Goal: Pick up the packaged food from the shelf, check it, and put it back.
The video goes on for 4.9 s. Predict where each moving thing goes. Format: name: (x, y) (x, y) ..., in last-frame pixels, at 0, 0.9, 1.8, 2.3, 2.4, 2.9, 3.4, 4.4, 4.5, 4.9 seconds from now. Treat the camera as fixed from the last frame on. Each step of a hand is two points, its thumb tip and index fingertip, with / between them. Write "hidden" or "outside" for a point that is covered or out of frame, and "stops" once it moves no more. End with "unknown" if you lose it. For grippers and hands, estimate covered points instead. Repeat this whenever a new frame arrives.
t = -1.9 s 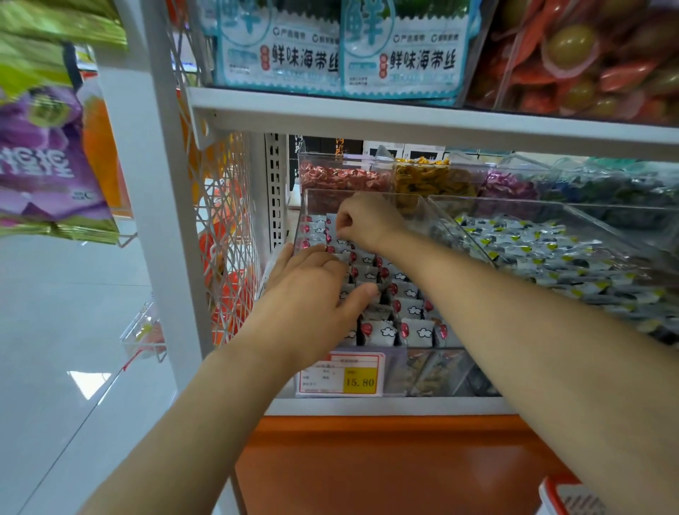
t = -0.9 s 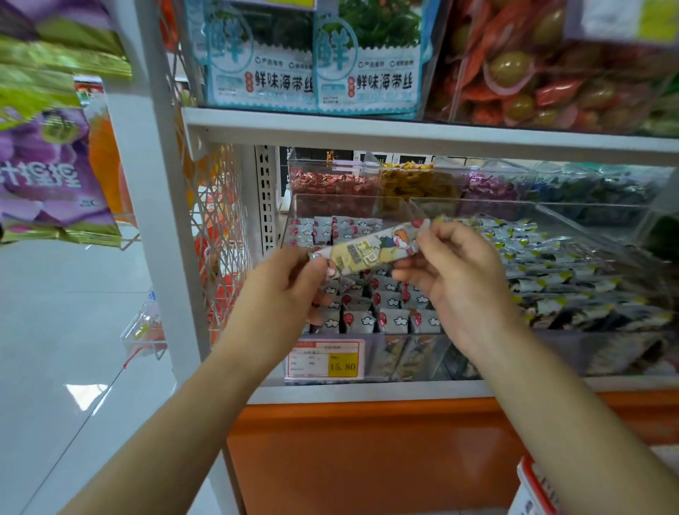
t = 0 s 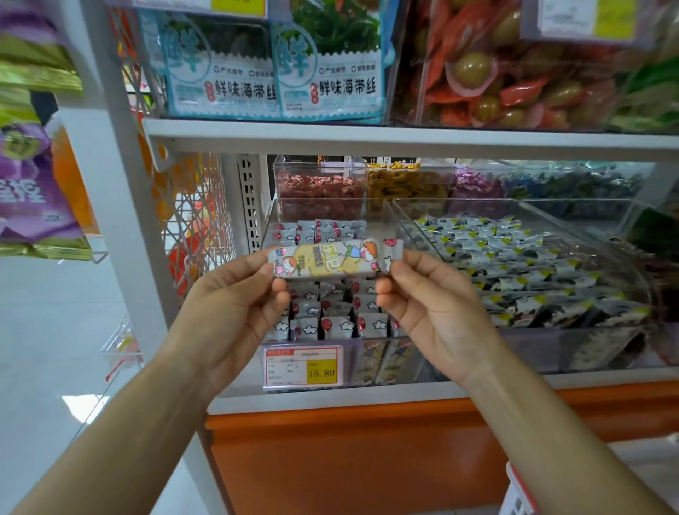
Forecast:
small cartoon-printed snack bar: (333, 259) (345, 270) (344, 311) (344, 306) (345, 304) (342, 290) (345, 237) (308, 235) hidden hidden
left hand: (275, 268)/(294, 251) (307, 282)/(310, 242) (321, 291)/(315, 308) (325, 302)/(326, 286) (329, 306)/(328, 279) (307, 275)/(317, 268) (300, 251)/(283, 208) (304, 290)/(295, 241) stops
right hand: (393, 271)/(381, 261) (384, 273)/(392, 263) (368, 276)/(365, 288) (369, 274)/(362, 286) (372, 274)/(364, 288) (384, 271)/(363, 280) (362, 229)/(370, 211) (300, 235)/(297, 241) (307, 217)/(298, 226) (298, 229)/(302, 230)

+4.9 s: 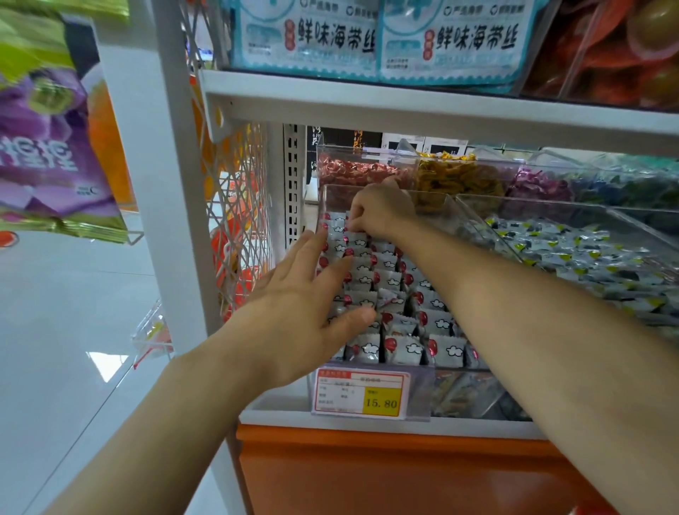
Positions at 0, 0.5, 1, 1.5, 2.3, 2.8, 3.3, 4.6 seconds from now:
small cartoon-printed snack bar: (359, 237) (368, 209) (393, 248) (420, 261) (449, 279) (439, 307) (436, 326) (414, 253)
left hand: (374, 309)/(355, 241) (366, 298)/(349, 238) (341, 244)/(338, 248) (338, 234)/(347, 270) (377, 293)/(393, 278) (415, 312)/(414, 275) (402, 289)/(401, 310) (388, 250)/(360, 203)
right hand: (346, 221)/(351, 223) (381, 183)/(381, 182) (449, 232)/(441, 234) (497, 286)/(494, 270) (499, 277)/(492, 251) (475, 286)/(475, 271) (466, 288)/(468, 312) (441, 245)/(437, 235)

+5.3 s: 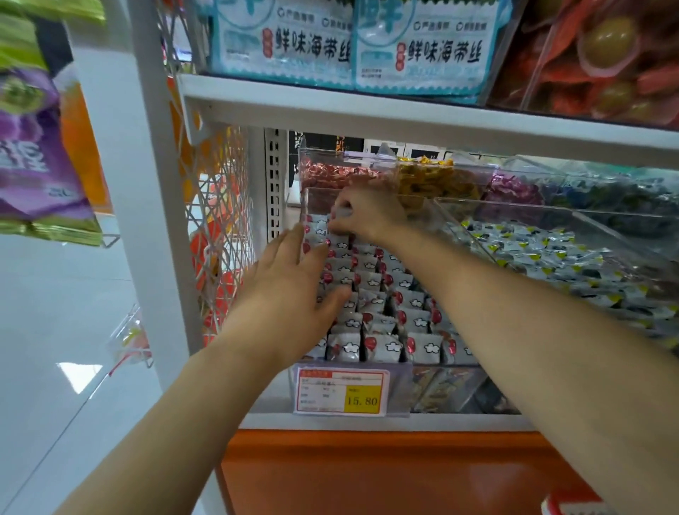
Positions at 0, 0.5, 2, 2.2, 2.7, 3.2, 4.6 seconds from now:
small cartoon-printed snack bar: hidden (340, 233) (399, 266) (406, 268) (413, 290) (414, 301) (394, 211)
left hand: (349, 279)/(326, 229) (351, 280)/(330, 238) (322, 247)/(330, 291) (333, 245)/(348, 293) (355, 282)/(375, 259) (381, 287)/(390, 264) (362, 247)/(345, 216)
right hand: (325, 221)/(337, 217) (336, 210)/(339, 210) (483, 272)/(463, 284) (481, 273)/(469, 284) (474, 271)/(469, 269) (449, 289)/(449, 282) (410, 200)/(421, 195)

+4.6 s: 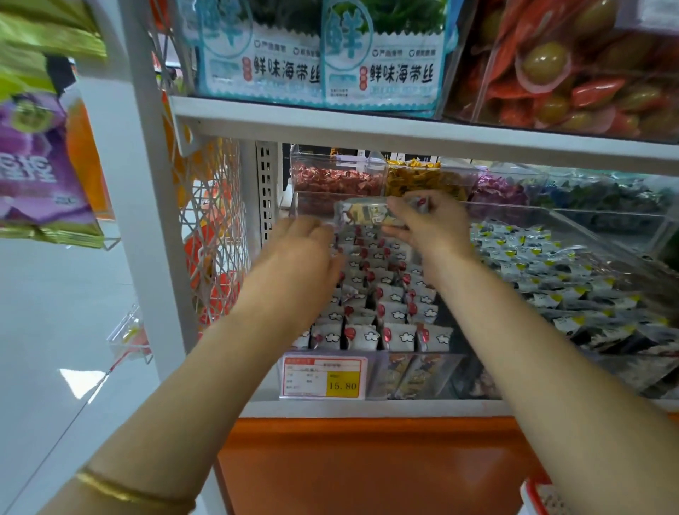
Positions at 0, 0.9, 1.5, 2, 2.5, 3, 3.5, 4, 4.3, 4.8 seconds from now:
small cartoon-printed snack bar: (373, 212) (330, 203) hidden hidden hidden hidden hidden hidden hidden hidden
small cartoon-printed snack bar: (362, 338) (362, 338) (362, 338) (362, 338) (362, 338) (365, 322) (405, 280) (389, 276) (389, 274) (400, 285)
left hand: (343, 246)/(328, 218) (370, 245)/(339, 231) (361, 269)/(334, 237) (342, 275)/(322, 238) (340, 311)/(343, 272) (345, 310)/(350, 273) (360, 271)/(372, 275) (326, 259)/(341, 286) (333, 271)/(343, 274) (352, 284)/(373, 257)
right hand: (387, 202)/(398, 197) (331, 193)/(334, 175) (355, 209)/(330, 193) (349, 195)/(345, 180) (366, 312)/(361, 313) (366, 298)/(363, 308) (456, 262)/(450, 269) (450, 279)/(438, 287) (446, 279)/(436, 280) (445, 274)/(442, 266)

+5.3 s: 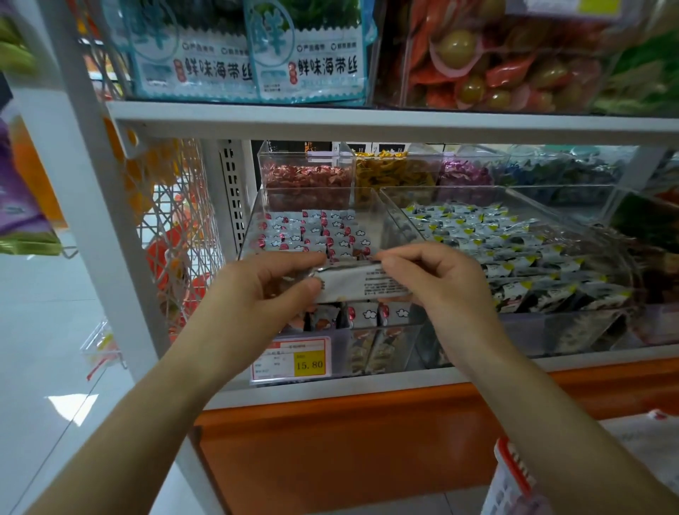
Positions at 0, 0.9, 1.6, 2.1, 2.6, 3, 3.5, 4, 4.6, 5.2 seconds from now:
small cartoon-printed snack bar: (355, 281) (339, 297) (343, 268) (351, 281) (332, 301) (319, 320) stops
small cartoon-printed snack bar: hidden hidden hidden hidden hidden (321, 299) (326, 270) (340, 251) (320, 246) (333, 252)
left hand: (316, 280)/(330, 249) (310, 265)/(316, 282) (309, 264)/(321, 270) (292, 284)/(301, 268) (297, 293)/(300, 260) (293, 290)/(300, 257) (282, 277)/(289, 249) (291, 252)/(301, 259) (267, 246)/(269, 257) (288, 254)/(301, 249)
right hand: (382, 259)/(373, 257) (370, 263)/(364, 276) (386, 272)/(369, 245) (366, 252)/(367, 240) (314, 294)/(331, 263) (332, 271)/(312, 278) (330, 230)/(328, 234) (387, 231)/(384, 242) (382, 264)/(371, 242) (379, 250)/(380, 251)

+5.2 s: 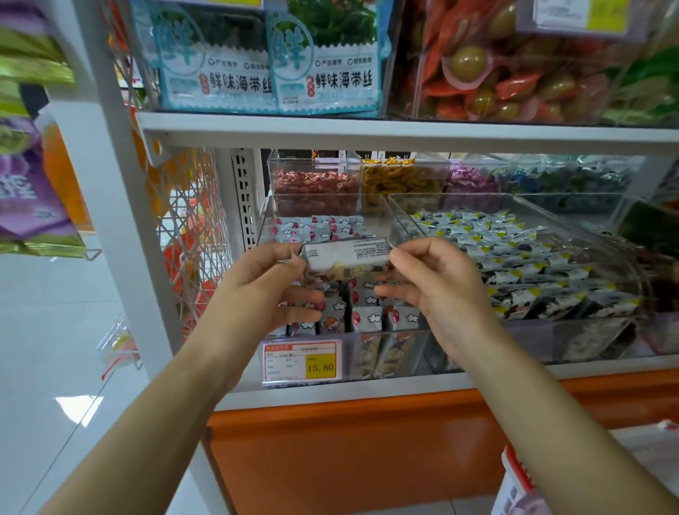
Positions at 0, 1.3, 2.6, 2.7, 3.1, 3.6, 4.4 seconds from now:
small cartoon-printed snack bar: (346, 257) (347, 292) (333, 279) (333, 286) (334, 303) stops
small cartoon-printed snack bar: hidden hidden hidden hidden (329, 282) (332, 274) (342, 260)
left hand: (302, 259)/(314, 254) (321, 276)/(321, 275) (312, 309)/(317, 308) (313, 309)/(316, 305) (297, 288)/(303, 270) (290, 286)/(301, 274) (294, 259)/(304, 245)
right hand: (390, 255)/(391, 256) (368, 261)/(362, 277) (314, 284)/(329, 262) (313, 289)/(325, 278) (341, 254)/(324, 264) (320, 250)/(328, 256) (384, 243)/(378, 238)

